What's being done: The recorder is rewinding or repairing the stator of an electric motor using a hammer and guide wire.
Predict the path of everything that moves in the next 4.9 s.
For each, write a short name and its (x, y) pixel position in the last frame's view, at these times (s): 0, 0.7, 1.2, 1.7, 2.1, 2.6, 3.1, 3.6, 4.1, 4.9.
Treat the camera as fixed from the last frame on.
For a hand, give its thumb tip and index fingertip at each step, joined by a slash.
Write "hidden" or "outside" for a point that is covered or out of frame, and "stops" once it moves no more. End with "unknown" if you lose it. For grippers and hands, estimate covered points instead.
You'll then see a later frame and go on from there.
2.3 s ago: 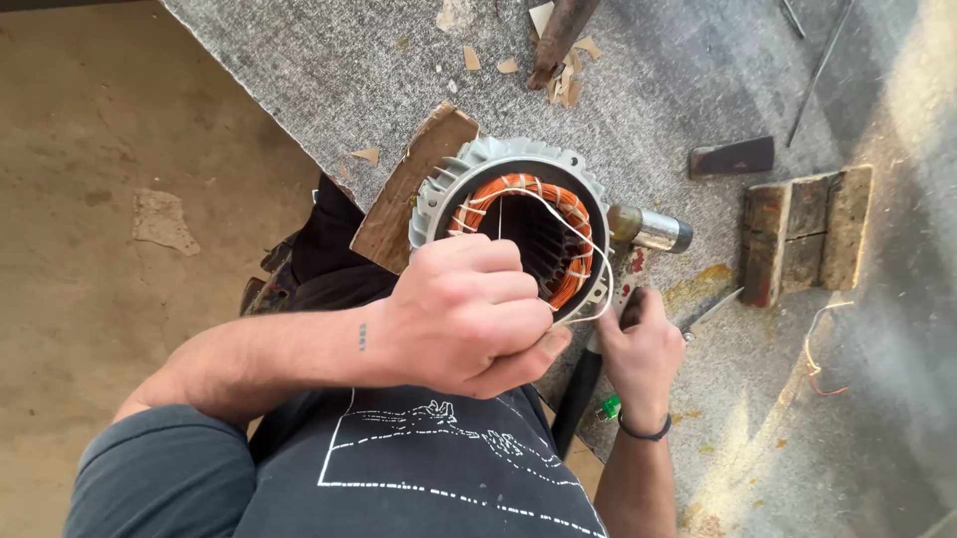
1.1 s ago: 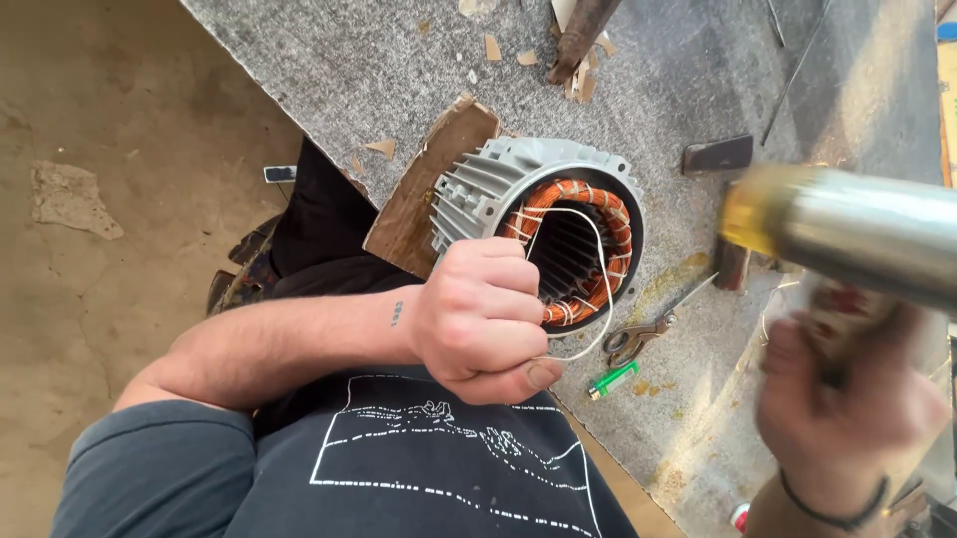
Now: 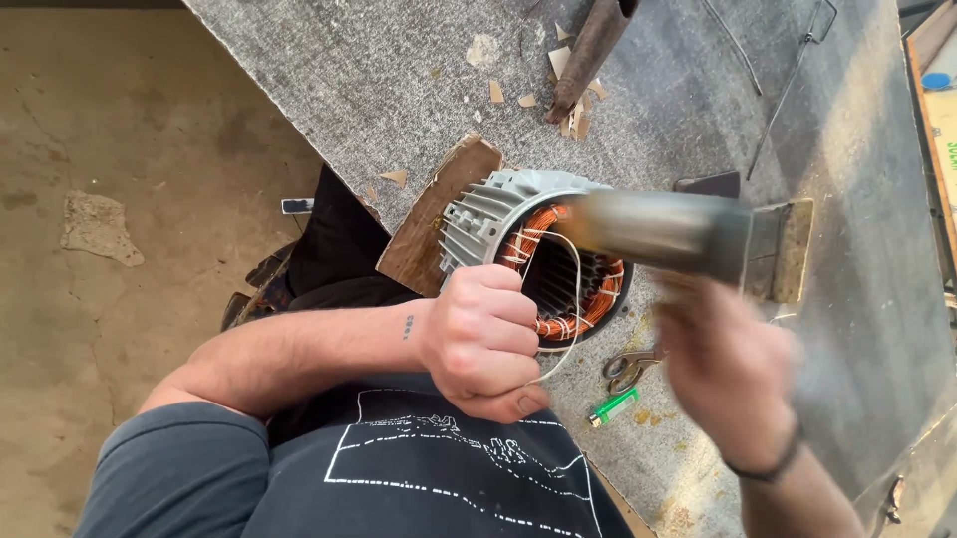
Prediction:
finned motor stator with copper windings: (541, 257) (568, 253) (594, 264) (581, 262) (588, 265) (590, 275) (594, 280) (598, 275) stops
soft-faced mallet with white and black handle: (685, 296) (739, 328) (701, 393) (603, 383) (599, 403) (703, 421) (701, 418) (594, 391) (712, 432) (684, 344)
white lacing cord with guide wire loop: (577, 276) (583, 299) (579, 364) (554, 363) (551, 364) (548, 370) (546, 371) (542, 365) stops
left hand: (550, 393)/(488, 367) (573, 398)/(506, 373) (576, 451)/(535, 403) (553, 455)/(515, 393) (554, 455)/(509, 393) (557, 462)/(514, 403) (546, 471)/(506, 403) (539, 470)/(499, 399) (523, 468)/(494, 394) (515, 466)/(489, 391)
right hand: (664, 308)/(676, 271) (710, 359)/(771, 294) (698, 419)/(735, 356) (593, 438)/(618, 365) (595, 456)/(620, 395) (592, 447)/(602, 381) (702, 444)/(719, 393) (596, 456)/(611, 386) (689, 464)/(705, 440) (667, 381)/(683, 350)

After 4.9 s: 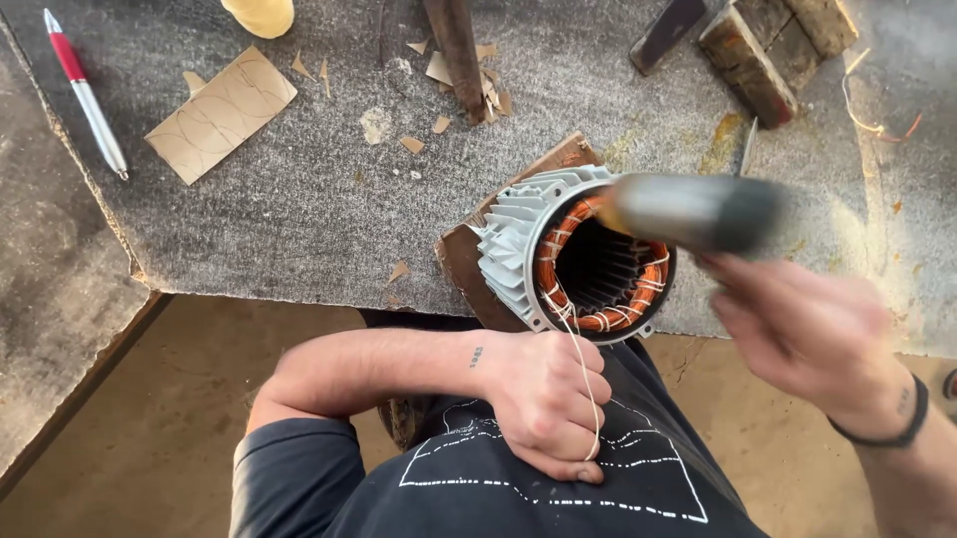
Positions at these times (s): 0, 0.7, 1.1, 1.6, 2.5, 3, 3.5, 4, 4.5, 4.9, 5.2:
finned motor stator with copper windings: (583, 254) (581, 251) (576, 250) (583, 252) (580, 254) (597, 251) (585, 242) (571, 265) (533, 367) (527, 332) (511, 340)
soft-faced mallet with white and black handle: (718, 254) (726, 255) (788, 272) (753, 250) (671, 247) (847, 267) (756, 271) (697, 155) (601, 188) stops
white lacing cord with guide wire loop: (583, 366) (573, 366) (567, 365) (575, 364) (571, 363) (577, 362) (572, 363) (550, 391) (444, 429) (471, 363) (391, 336)
left hand: (602, 479)/(547, 424) (596, 472)/(542, 422) (595, 466)/(539, 418) (609, 469)/(551, 424) (607, 466)/(549, 423) (612, 465)/(553, 418) (610, 455)/(549, 413) (609, 467)/(534, 459) (420, 495)/(492, 509) (344, 441)/(442, 402) (445, 419)/(470, 355)
right hand: (723, 298)/(719, 263) (743, 308)/(735, 249) (787, 313)/(794, 252) (746, 297)/(740, 238) (709, 295)/(675, 245) (848, 303)/(840, 261) (769, 304)/(758, 274) (687, 159)/(708, 99) (674, 152)/(673, 113) (501, 337)/(493, 328) (492, 309)/(503, 303)

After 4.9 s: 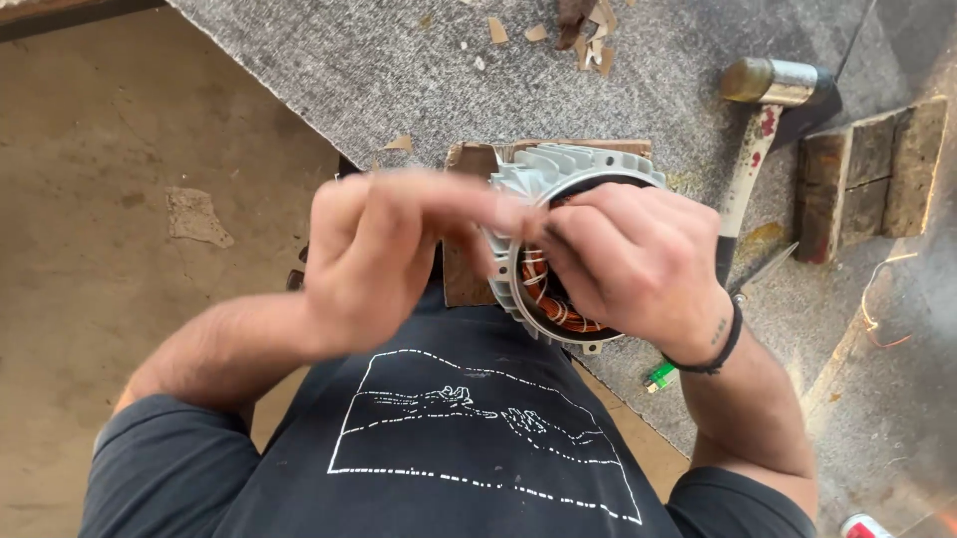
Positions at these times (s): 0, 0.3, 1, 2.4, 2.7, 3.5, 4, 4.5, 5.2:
finned motor stator with copper windings: (576, 247) (555, 247) (568, 245) (550, 278) (550, 263) (552, 273) (543, 265) (557, 263) (543, 253)
white lacing cord with guide wire loop: (526, 227) (445, 176) (687, 54) (657, 103) (650, 51) (618, 70) (608, 98) (621, 66) (590, 46)
left hand: (396, 190)/(489, 235) (448, 282)/(499, 246) (521, 211)/(555, 139) (648, 177)/(616, 165) (635, 148)/(625, 136) (632, 130)/(603, 137) (628, 120)/(605, 122) (624, 120)/(606, 117) (604, 107)/(596, 99)
right hand: (544, 242)/(549, 222) (556, 209)/(572, 206) (623, 220)/(627, 236) (616, 232)/(611, 224) (604, 208)/(617, 201) (587, 215)/(610, 216) (584, 240)/(565, 239) (624, 239)/(642, 224) (577, 228)/(592, 212)

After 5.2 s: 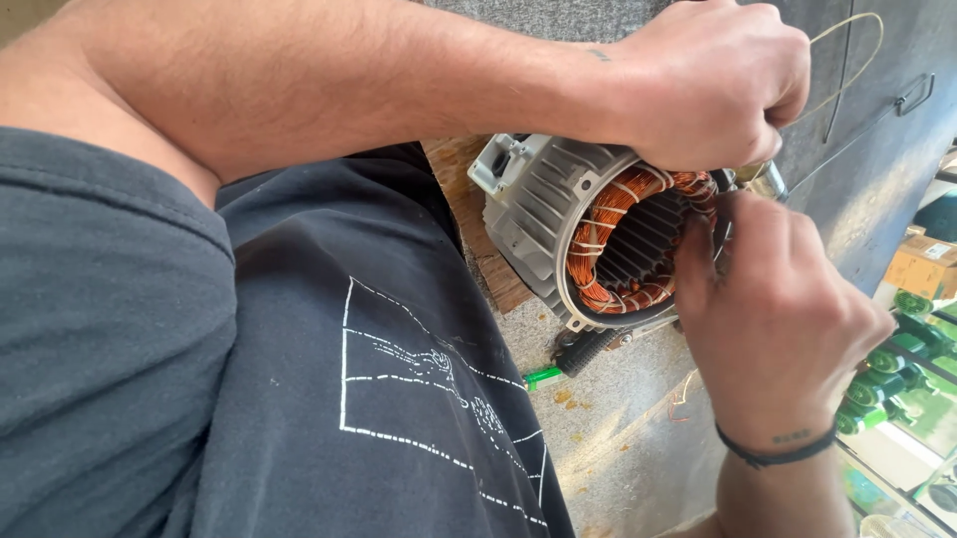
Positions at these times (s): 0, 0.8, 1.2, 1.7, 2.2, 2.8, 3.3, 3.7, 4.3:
finned motor stator with copper windings: (607, 227) (600, 215) (596, 225) (590, 241) (615, 241) (609, 228) (608, 263) (609, 283) (639, 297)
white lacing cord with guide wire loop: (845, 75) (829, 60) (816, 66) (809, 110) (863, 83) (846, 87) (751, 177) (720, 182) (668, 163)
left hand: (755, 140)/(752, 129) (738, 113)/(729, 117) (738, 127)/(734, 123) (751, 172)/(729, 161) (786, 160)/(748, 143) (770, 156)/(732, 129) (715, 185)/(694, 198) (692, 196)/(669, 205) (644, 202)/(634, 202)
right hand: (700, 219)/(736, 212) (694, 216)/(720, 204) (697, 229)/(692, 229) (679, 256)/(679, 266) (699, 255)/(733, 231) (731, 245)/(733, 260) (609, 330)/(626, 324) (620, 331)/(624, 330) (648, 278)/(663, 281)

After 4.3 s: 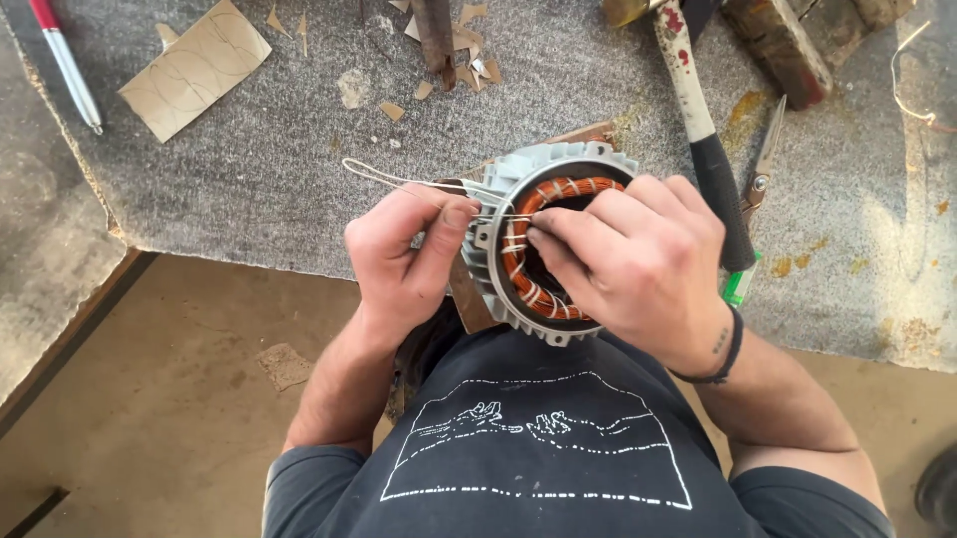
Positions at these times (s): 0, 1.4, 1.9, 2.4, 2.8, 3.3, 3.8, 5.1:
finned motor stator with copper windings: (556, 242) (537, 242) (564, 251) (580, 255) (587, 256) (604, 256) (595, 248) (613, 233)
white lacing cord with guide wire loop: (426, 184) (467, 184) (512, 235) (543, 250) (526, 237) (563, 273) (570, 249) (603, 308)
left hand: (464, 203)/(466, 205) (457, 212)/(457, 214) (467, 211)/(462, 223) (464, 222)/(471, 230) (471, 227)/(475, 232) (528, 232)/(547, 219) (543, 230)/(544, 213) (536, 283)/(555, 266)
right hand: (534, 235)/(544, 221) (537, 262)/(545, 253) (557, 305)/(587, 290) (570, 298)/(625, 302) (559, 297)/(556, 223) (569, 309)/(552, 229) (570, 300)/(585, 273) (664, 382)/(663, 358)

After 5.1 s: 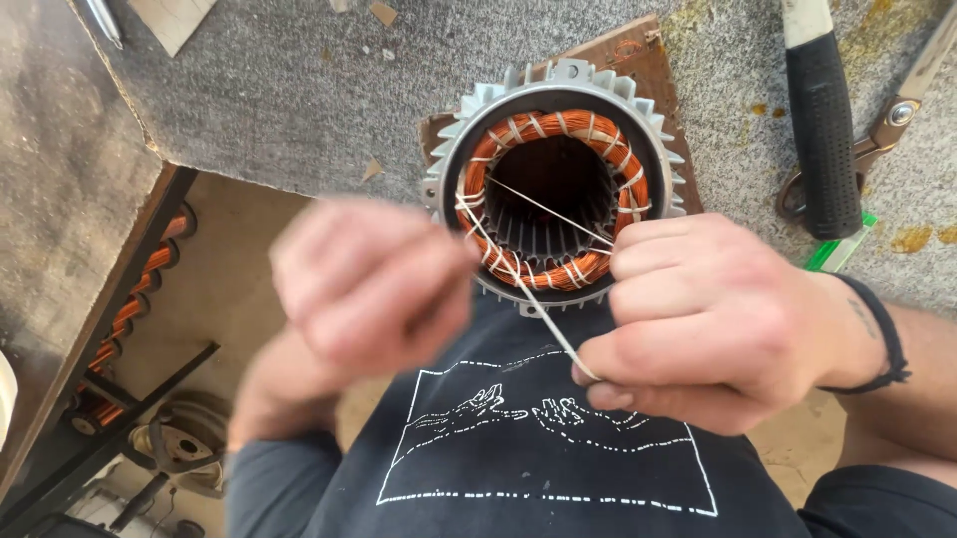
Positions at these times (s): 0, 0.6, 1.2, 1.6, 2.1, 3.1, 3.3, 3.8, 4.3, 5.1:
finned motor stator with copper windings: (553, 191) (520, 171) (487, 169) (495, 171) (490, 147) (517, 132) (514, 133) (501, 163) (510, 231) (459, 258)
white lacing cord with guide wire loop: (531, 296) (515, 216) (501, 259) (520, 286) (582, 176) (585, 201) (589, 198) (481, 178) (492, 218) (509, 243)
left hand: (463, 256)/(467, 243) (547, 267)/(541, 244) (531, 295)/(481, 320) (528, 329)/(471, 347) (484, 288)/(420, 270) (536, 295)/(457, 289) (539, 294)/(454, 285) (461, 285)/(423, 286) (443, 324)/(407, 313) (447, 331)/(399, 319)
right hand: (593, 398)/(600, 366) (549, 330)/(517, 267) (496, 249)/(511, 240) (510, 273)/(535, 256) (477, 278)/(504, 231) (516, 240)/(526, 213) (522, 245)/(534, 222) (606, 171)/(585, 173) outside (634, 187)/(639, 144)

